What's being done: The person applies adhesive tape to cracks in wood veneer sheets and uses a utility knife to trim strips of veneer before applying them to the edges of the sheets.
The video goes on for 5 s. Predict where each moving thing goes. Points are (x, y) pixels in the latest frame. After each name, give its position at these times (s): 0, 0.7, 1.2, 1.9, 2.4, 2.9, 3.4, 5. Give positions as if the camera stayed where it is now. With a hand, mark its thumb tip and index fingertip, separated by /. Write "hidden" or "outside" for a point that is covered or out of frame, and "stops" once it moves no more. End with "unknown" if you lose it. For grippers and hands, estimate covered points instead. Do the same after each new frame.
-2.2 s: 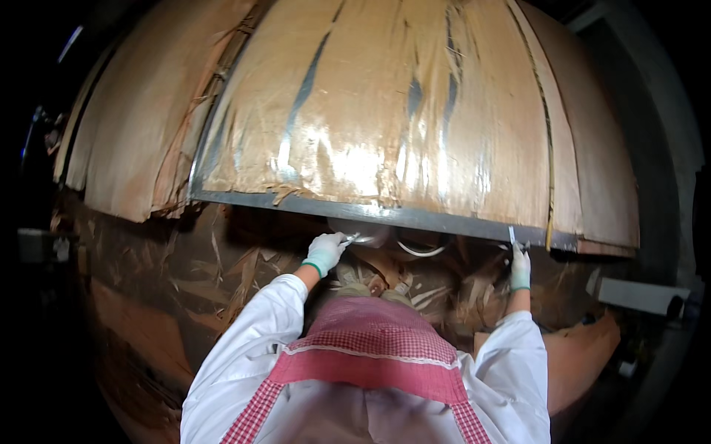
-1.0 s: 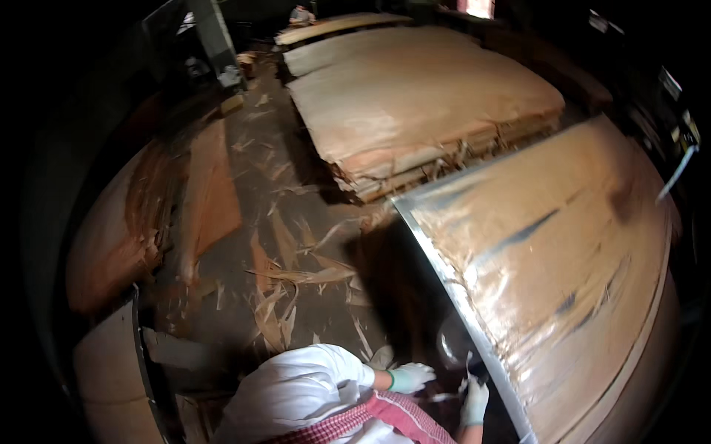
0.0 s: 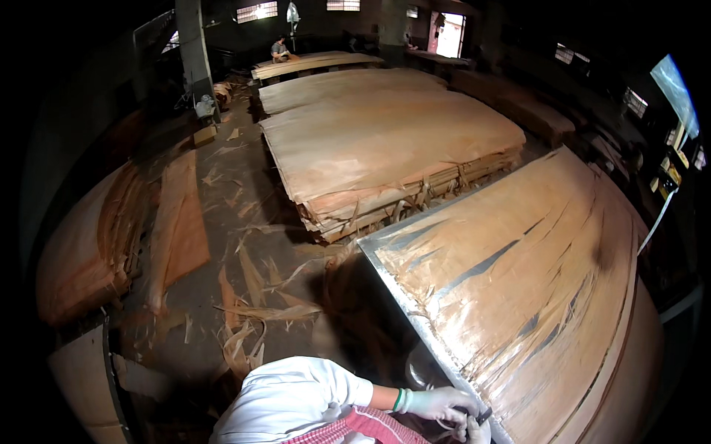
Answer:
black utility knife: (475, 416) outside outside (455, 414) (328, 270) (340, 230) (338, 202) (479, 156)
long white tape strip: hidden hidden hidden (304, 300) (321, 254) (328, 225) (333, 201) (465, 155)
left hand: (463, 421)/(476, 412) (444, 402)/(442, 403) (445, 407)/(442, 403) (247, 249)/(244, 252) (321, 249)/(321, 243) (291, 196)/(293, 196) (299, 151)/(301, 153) (394, 114)/(393, 117)
right hand: (471, 414)/(468, 413) outside (477, 440)/(473, 438) (452, 409)/(456, 413) (326, 264)/(328, 263) (339, 223)/(338, 225) (342, 196)/(341, 198) (480, 151)/(479, 154)

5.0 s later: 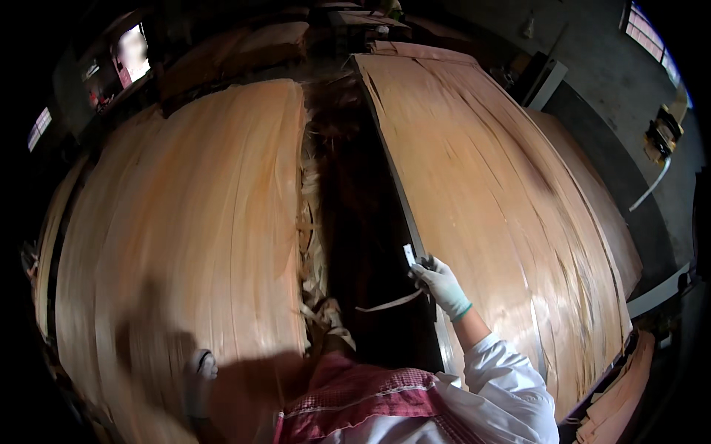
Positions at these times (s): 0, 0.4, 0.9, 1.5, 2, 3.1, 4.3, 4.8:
black utility knife: (425, 277) (422, 188) (399, 136) (387, 148) (382, 155) (425, 163) (419, 279) (429, 296)
long white tape strip: (402, 297) (409, 183) (392, 134) (393, 146) (376, 153) (414, 158) (405, 248) (408, 263)
left hand: (209, 356)/(212, 358) (272, 132)/(269, 134) (351, 67)/(351, 70) (364, 75)/(364, 78) (367, 78)/(366, 79) (431, 140)/(438, 139) (454, 188)/(460, 187) (494, 217)/(500, 217)
right hand: (416, 265)/(414, 266) (417, 165)/(416, 168) (398, 122)/(398, 125) (394, 146)/(392, 147) (394, 156)/(391, 156) (439, 160)/(435, 162) (431, 273)/(425, 280) (437, 286)/(433, 295)

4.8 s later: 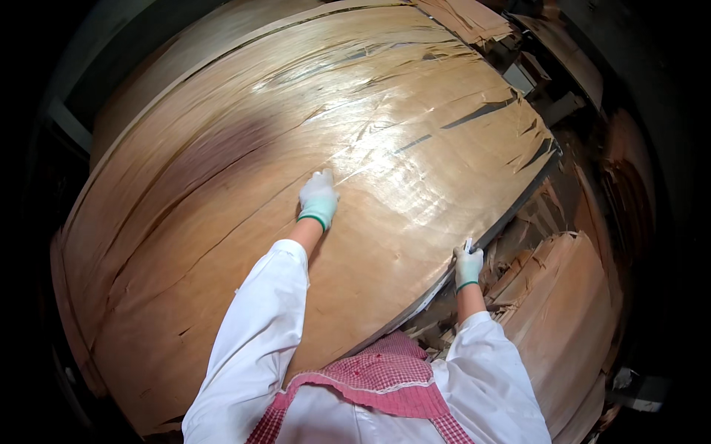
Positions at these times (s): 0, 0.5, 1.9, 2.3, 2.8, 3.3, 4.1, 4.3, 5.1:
black utility knife: (471, 252) (476, 253) (318, 176) (337, 164) (342, 170) (224, 312) (140, 420) (130, 422) (112, 376)
long white tape strip: (439, 286) (443, 283) (345, 215) (377, 221) (385, 251) (276, 340) (161, 438) (146, 438) (118, 387)
left hand: (335, 193)/(328, 183) (333, 189)/(330, 189) (297, 194)/(281, 167) (297, 195)/(301, 177) (319, 210)/(313, 195) (214, 323)/(214, 314) (140, 430)/(140, 428) (119, 421)/(119, 419) (90, 351)/(94, 352)
right hand: (455, 247)/(464, 247) (464, 246)/(473, 246) (301, 176)/(310, 184) (318, 177)/(332, 177) (333, 178)/(336, 180) (221, 317)/(218, 312) (136, 417)/(135, 414) (122, 414)/(120, 411) (104, 369)/(109, 370)

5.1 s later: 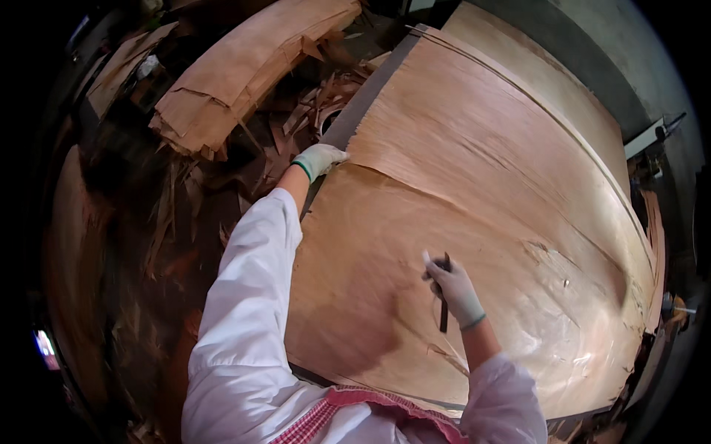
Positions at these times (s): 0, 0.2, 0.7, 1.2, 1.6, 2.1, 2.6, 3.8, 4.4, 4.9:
black utility knife: (446, 294) (424, 250) (413, 219) (419, 200) (475, 226) (575, 367) (599, 382) (544, 282) (545, 253) (550, 276)
long white tape strip: (438, 316) (422, 294) (407, 259) (416, 271) (444, 304) (542, 370) hidden (523, 329) (520, 321) (531, 318)
left hand: (347, 154)/(344, 159) (346, 155)/(343, 157) (343, 158)/(336, 157) (393, 206)/(399, 188) (457, 231)/(464, 214) (456, 224)/(458, 212) (541, 252)/(542, 243) (540, 245)/(542, 238) (536, 252)/(544, 244) (530, 246)/(534, 239)
right hand: (430, 260)/(429, 269) (413, 215)/(413, 222) (402, 186)/(402, 195) (417, 198)/(420, 199) (473, 218)/(477, 222) (602, 355)/(604, 349) (621, 371)/(621, 360) (553, 254)/(549, 256) (545, 251)/(545, 253) (547, 251)/(544, 255)

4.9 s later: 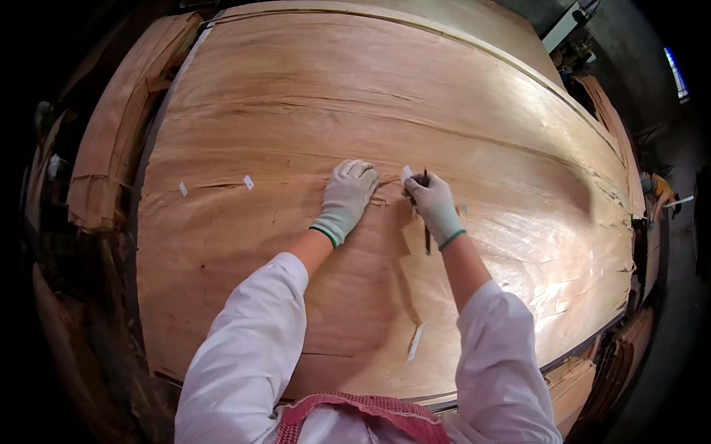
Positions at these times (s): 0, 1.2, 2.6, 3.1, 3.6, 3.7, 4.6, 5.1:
black utility knife: (427, 211) (416, 190) (614, 407) (625, 327) (560, 231) (559, 227) (574, 227) (606, 214)
long white tape strip: (418, 277) (417, 279) (593, 417) (613, 349) (551, 269) (551, 265) (557, 254) (587, 245)
left hand: (375, 183)/(376, 172) (399, 190)/(395, 166) (520, 280)/(517, 257) (536, 215)/(530, 195) (541, 215)/(540, 196) (546, 211)/(547, 193) (556, 210)/(557, 195) (566, 217)/(567, 210)
right hand: (404, 180)/(406, 186) (413, 192)/(420, 187) (619, 400)/(621, 397) (629, 308)/(626, 306) (558, 206)/(555, 212) (557, 201)/(553, 207) (566, 209)/(564, 214) (603, 216)/(602, 212)

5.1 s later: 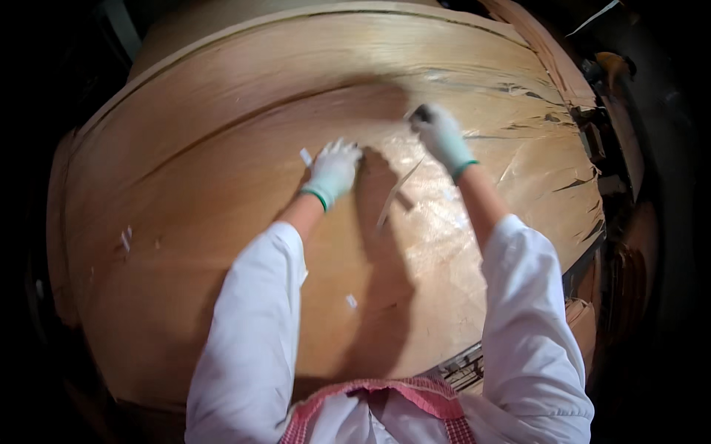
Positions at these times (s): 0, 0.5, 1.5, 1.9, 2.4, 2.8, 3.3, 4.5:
black utility knife: (422, 115) (488, 324) (588, 259) (580, 215) (542, 165) (573, 198) (554, 185) (527, 159)
long white tape strip: (400, 186) (474, 364) (573, 271) (571, 228) (542, 205) (563, 211) (547, 217) (524, 171)
left hand: (342, 163)/(349, 149) (462, 336)/(463, 311) (545, 185)/(548, 175) (534, 179)/(535, 170) (541, 177)/(544, 164) (544, 183)/(542, 173) (553, 193)/(554, 183) (449, 132)/(448, 127)
right hand: (412, 124)/(413, 118) (484, 330)/(483, 314) (584, 239)/(582, 242) (574, 196)/(573, 201) (542, 166)/(543, 169) (566, 186)/(564, 190) (554, 184)/(555, 189) (517, 140)/(516, 142)

